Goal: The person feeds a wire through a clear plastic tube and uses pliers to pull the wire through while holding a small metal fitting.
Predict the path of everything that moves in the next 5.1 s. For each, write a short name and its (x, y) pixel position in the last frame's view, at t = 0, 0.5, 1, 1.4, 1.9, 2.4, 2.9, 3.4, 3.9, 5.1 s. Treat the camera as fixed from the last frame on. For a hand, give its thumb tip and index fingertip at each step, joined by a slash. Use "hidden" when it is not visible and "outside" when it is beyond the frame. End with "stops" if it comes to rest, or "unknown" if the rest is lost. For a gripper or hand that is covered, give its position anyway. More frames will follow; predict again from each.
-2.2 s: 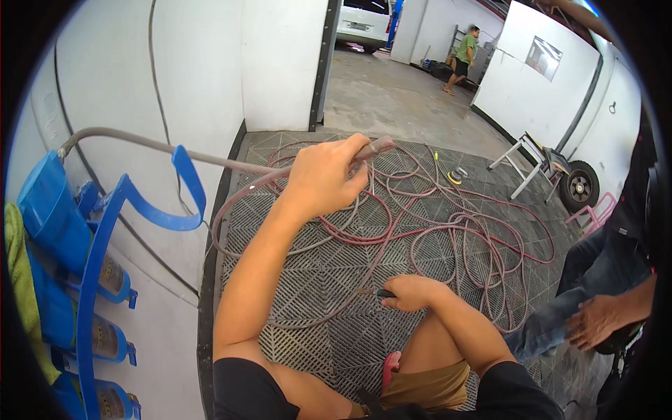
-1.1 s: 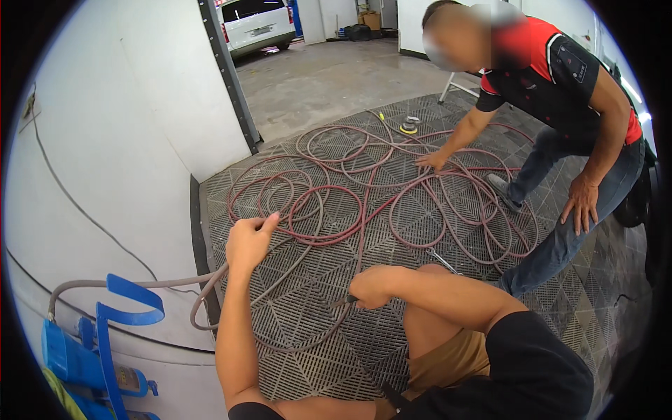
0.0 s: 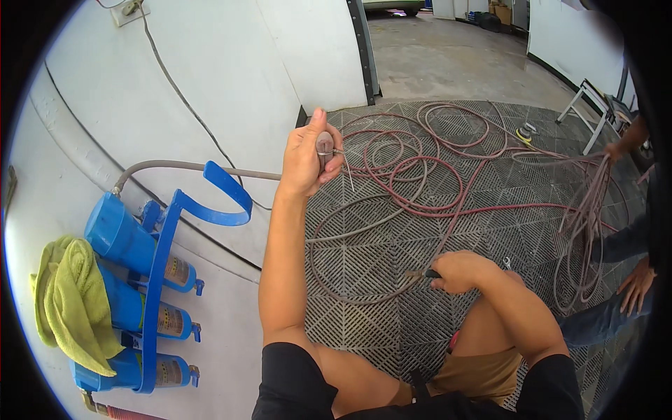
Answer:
teal-handled pliers: (426, 274) (419, 214) (413, 216) (417, 211) (428, 218) (424, 220) (423, 222) (422, 221) (419, 224) (408, 152)
gray-brown air hose with folded end: (324, 147) (373, 165) (386, 177) (367, 123) (311, 121) (288, 120) (293, 119) (309, 129) (311, 126) (321, 135)
thin metal tie wire: (341, 155) (389, 176) (384, 180) (384, 148) (320, 121) (296, 118) (301, 120) (318, 137) hidden (332, 120)
left hand: (313, 105)/(336, 146) (374, 143)/(379, 165) (403, 190)/(405, 170) (386, 123)/(378, 120) (276, 82)/(320, 105) (252, 86)/(298, 112) (256, 82)/(304, 108) (274, 93)/(322, 126) (296, 100)/(326, 118) (318, 117)/(345, 121)
right hand: (437, 289)/(445, 281) (421, 223)/(404, 224) (415, 222)/(396, 220) (413, 227)/(413, 220) (423, 228)/(429, 229) (420, 230)/(424, 232) (419, 232)/(425, 233) (419, 234)/(425, 234) (414, 235)/(420, 231) (427, 178)/(419, 152)

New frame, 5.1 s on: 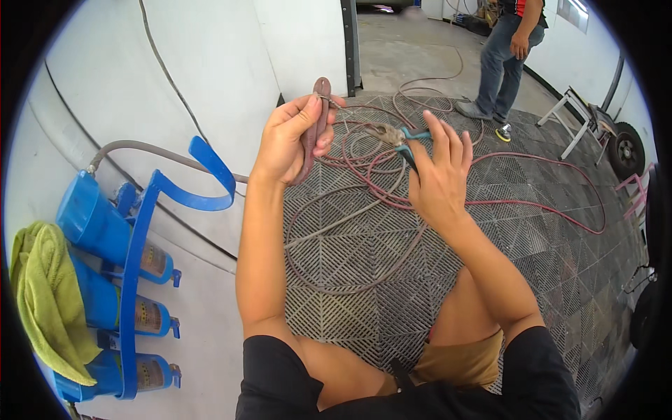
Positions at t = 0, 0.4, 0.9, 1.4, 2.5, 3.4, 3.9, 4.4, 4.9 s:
teal-handled pliers: (400, 140) (388, 120) (383, 127) (377, 149) (393, 185) (397, 158) (351, 244) (348, 248) (345, 253)
gray-brown air hose with folded end: (317, 115) (327, 111) (344, 122) (350, 114) (360, 151) (357, 143) (333, 174) (342, 170) (340, 178)
thin metal tie wire: (330, 101) (341, 94) (352, 102) (354, 111) (376, 160) (376, 153) (348, 175) (351, 181) (347, 183)
left hand: (317, 96)/(342, 104) (325, 87)/(353, 94) (342, 97)/(364, 109) (343, 105)/(346, 131) (368, 193)/(383, 120) (387, 163)/(360, 113) (344, 180)/(356, 140) (358, 198)/(342, 132) (370, 192)/(313, 146)
right hand: (418, 167)/(412, 140) (405, 150)/(401, 123) (394, 153)/(397, 134) (369, 165)/(386, 166) (393, 199)/(378, 208) (392, 179)/(397, 162) (343, 242)/(348, 246) (374, 175)/(341, 153) (361, 178)/(329, 159)

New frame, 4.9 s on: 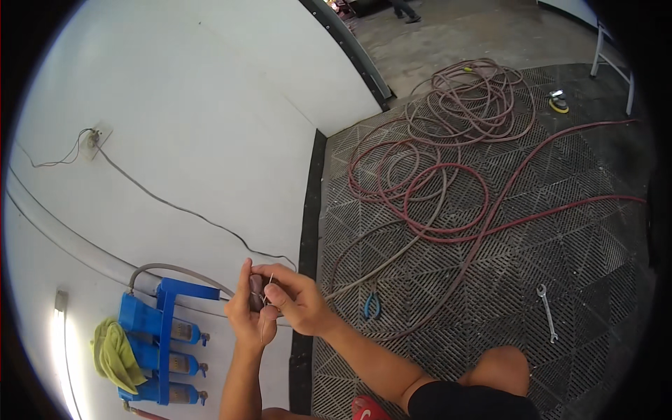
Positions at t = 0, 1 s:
left hand: (275, 307)/(244, 258) (252, 295)/(253, 275)
right hand: (269, 293)/(254, 271) (267, 272)/(262, 268)

